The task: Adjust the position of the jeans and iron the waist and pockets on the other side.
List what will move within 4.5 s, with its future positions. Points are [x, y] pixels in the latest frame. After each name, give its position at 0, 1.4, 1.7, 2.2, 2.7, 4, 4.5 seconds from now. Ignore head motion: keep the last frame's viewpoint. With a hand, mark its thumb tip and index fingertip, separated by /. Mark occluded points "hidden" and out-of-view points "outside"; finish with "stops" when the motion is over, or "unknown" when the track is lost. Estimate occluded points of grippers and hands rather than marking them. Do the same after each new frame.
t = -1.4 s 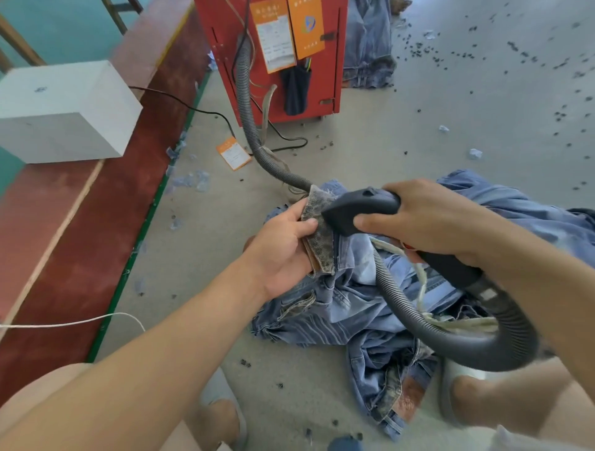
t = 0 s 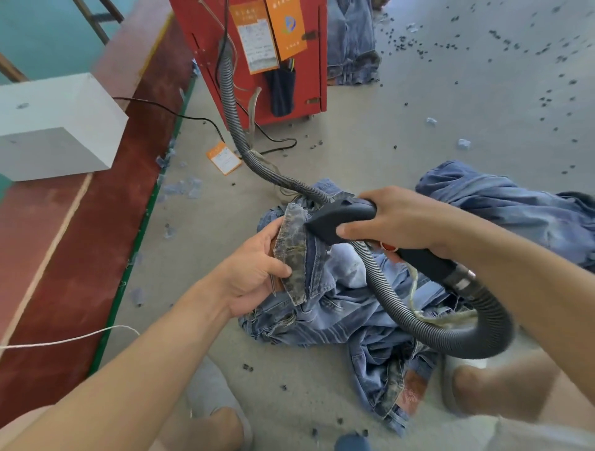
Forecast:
black handheld nozzle with gray hose: [390, 234] [392, 219] [397, 236] [411, 233] [406, 235] [405, 215] [407, 239]
blue jeans with camouflage pocket flaps: [321, 284] [328, 288] [323, 286] [317, 284] [321, 285] [312, 277] [310, 277]
left hand: [290, 278]/[306, 222] [298, 295]/[318, 235] [290, 285]/[311, 228] [289, 230]/[290, 232] [299, 233]/[305, 234] [272, 218]/[272, 208] [263, 203]/[240, 188]
right hand: [337, 231]/[349, 229] [350, 211]/[355, 214] [348, 234]/[353, 232] [361, 233]/[370, 230] [355, 237]/[363, 231] [357, 201]/[368, 201] [355, 238]/[367, 231]

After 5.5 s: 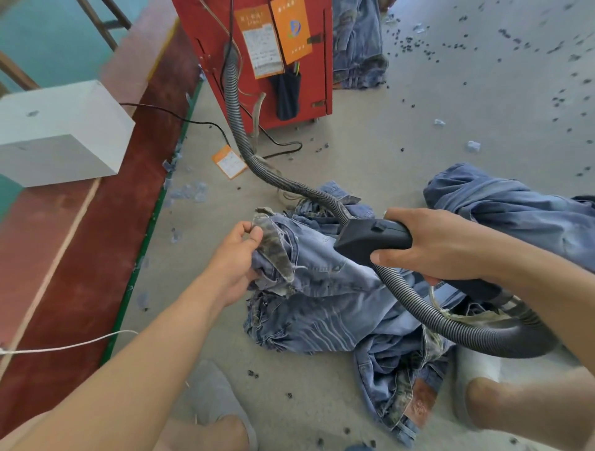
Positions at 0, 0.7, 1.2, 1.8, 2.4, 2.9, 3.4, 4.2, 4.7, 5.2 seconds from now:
black handheld nozzle with gray hose: [423, 256] [405, 249] [399, 268] [396, 253] [420, 230] [427, 252] [429, 247] [425, 229] [425, 239] [427, 239]
blue jeans with camouflage pocket flaps: [321, 284] [317, 292] [321, 299] [329, 298] [337, 297] [331, 295] [334, 297] stops
left hand: [260, 230]/[263, 235] [281, 249]/[273, 253] [287, 234]/[299, 228] [297, 252]/[324, 246] [322, 292]/[316, 296] [313, 258]/[328, 245] [322, 280]/[338, 254] [316, 293]/[338, 263] [315, 288]/[336, 264] [311, 266]/[327, 249]
right hand: [369, 254]/[384, 243] [355, 253]/[370, 241] [348, 269]/[361, 255] [343, 251]/[357, 246] [366, 227]/[377, 228] [372, 254]/[385, 249] [373, 251]/[382, 245] [372, 227]/[382, 224] [372, 244]/[383, 235] [372, 239]/[384, 230]

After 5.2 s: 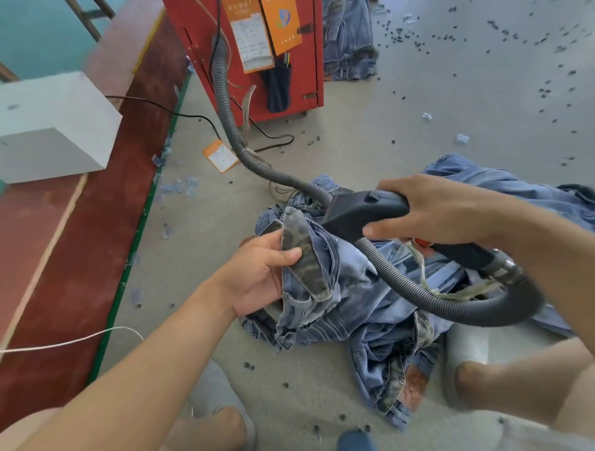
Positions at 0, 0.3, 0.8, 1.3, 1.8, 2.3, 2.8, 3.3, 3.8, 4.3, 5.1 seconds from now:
black handheld nozzle with gray hose: [416, 226] [401, 228] [402, 217] [411, 227] [362, 241] [369, 236] [371, 223] [373, 225] [393, 228] [386, 230] [361, 182]
blue jeans with camouflage pocket flaps: [330, 284] [328, 285] [327, 282] [316, 275] [302, 279] [294, 278] stops
left hand: [304, 256]/[320, 239] [308, 251]/[324, 232] [297, 246]/[313, 229] [238, 229]/[230, 216] [220, 228]/[220, 202] [209, 229]/[213, 198] [212, 231]/[220, 199] [213, 234]/[221, 199] [211, 234]/[218, 202] [212, 234]/[219, 200] [230, 246]/[219, 214]
right hand: [364, 228]/[375, 219] [351, 225]/[359, 219] [356, 209]/[369, 206] [374, 227]/[373, 216] [326, 246]/[327, 236] [338, 246]/[337, 233] [336, 233]/[335, 219] [339, 234]/[339, 221] [358, 244]/[354, 230] [347, 242]/[345, 226] [320, 194]/[341, 176]

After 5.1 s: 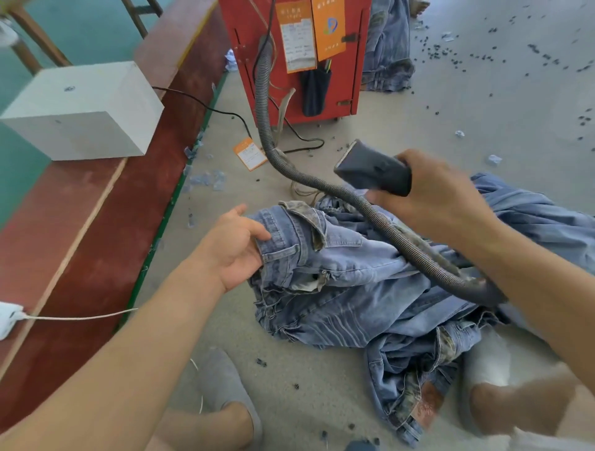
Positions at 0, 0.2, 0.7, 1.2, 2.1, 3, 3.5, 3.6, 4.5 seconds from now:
black handheld nozzle with gray hose: [409, 188] [399, 213] [401, 225] [408, 251] [441, 224] [397, 265] [394, 260] [387, 250] [410, 227]
blue jeans with camouflage pocket flaps: [330, 274] [336, 279] [339, 277] [337, 278] [351, 280] [334, 291] [335, 291] [337, 292] [331, 275]
left hand: [270, 239]/[258, 208] [300, 242]/[321, 219] [313, 245]/[322, 211] [301, 235]/[311, 205] [301, 276]/[336, 206] [288, 228]/[269, 222] [300, 210]/[313, 219] [298, 205]/[332, 226] [294, 217]/[275, 195]
right hand: [366, 197]/[389, 181] [351, 219]/[374, 210] [380, 227]/[392, 220] [371, 254]/[380, 242] [396, 229]/[402, 230] [368, 272]/[358, 257] [359, 270]/[349, 251] [346, 261]/[340, 235] [372, 231]/[380, 206]

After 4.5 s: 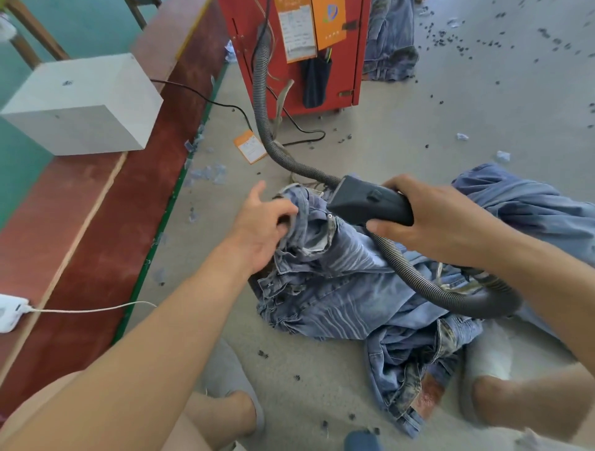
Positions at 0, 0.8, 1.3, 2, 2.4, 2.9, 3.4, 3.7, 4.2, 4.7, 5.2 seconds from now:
black handheld nozzle with gray hose: [409, 219] [423, 225] [410, 224] [441, 213] [453, 193] [441, 212] [433, 227] [430, 208] [442, 214] [461, 197] [457, 208]
blue jeans with camouflage pocket flaps: [330, 268] [329, 263] [334, 269] [340, 265] [343, 266] [341, 267] [343, 271] [346, 271] [345, 269] [342, 267] [339, 266]
left hand: [292, 210]/[274, 188] [281, 197]/[292, 187] [325, 207]/[337, 206] [328, 193]/[331, 191] [330, 189]/[322, 189] [329, 193]/[325, 191] [325, 194]/[321, 192] [333, 198]/[331, 196] [327, 198]/[327, 195] [340, 202]/[330, 199] [326, 222]/[324, 212]
right hand: [370, 223]/[379, 198] [385, 234]/[389, 211] [372, 238]/[370, 216] [399, 225]/[397, 206] [407, 199]/[417, 184] [394, 217]/[405, 208] [388, 232]/[398, 221] [386, 203]/[399, 197] [394, 212]/[407, 207] [412, 182]/[422, 178] [406, 203]/[420, 199]

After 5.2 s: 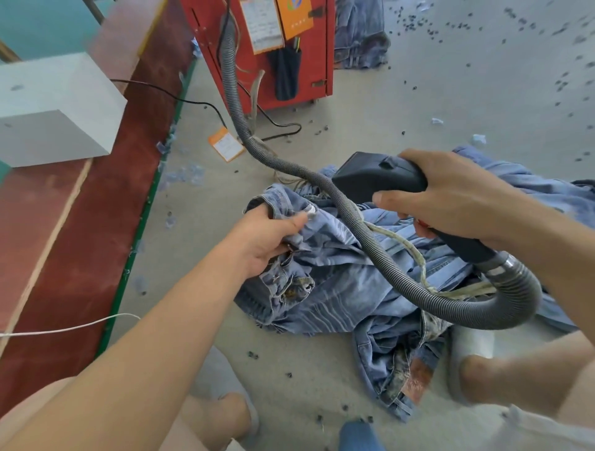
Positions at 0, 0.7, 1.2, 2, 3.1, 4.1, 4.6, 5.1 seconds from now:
black handheld nozzle with gray hose: [426, 197] [390, 216] [388, 212] [428, 185] [385, 216] [406, 217] [431, 202] [420, 199]
blue jeans with camouflage pocket flaps: [318, 262] [328, 264] [327, 263] [315, 258] [319, 264] [320, 266] [332, 264] [336, 265]
left hand: [301, 219]/[299, 208] [307, 243]/[326, 178] [306, 239]/[326, 175] [287, 229]/[294, 185] [293, 230]/[318, 185] [286, 206]/[300, 208] [310, 210]/[317, 198] [311, 209]/[325, 200]
right hand: [376, 195]/[390, 190] [350, 223]/[354, 211] [350, 218]/[355, 206] [380, 179]/[396, 175] [348, 224]/[353, 213] [367, 222]/[373, 213] [379, 202]/[389, 199] [372, 192]/[382, 192]

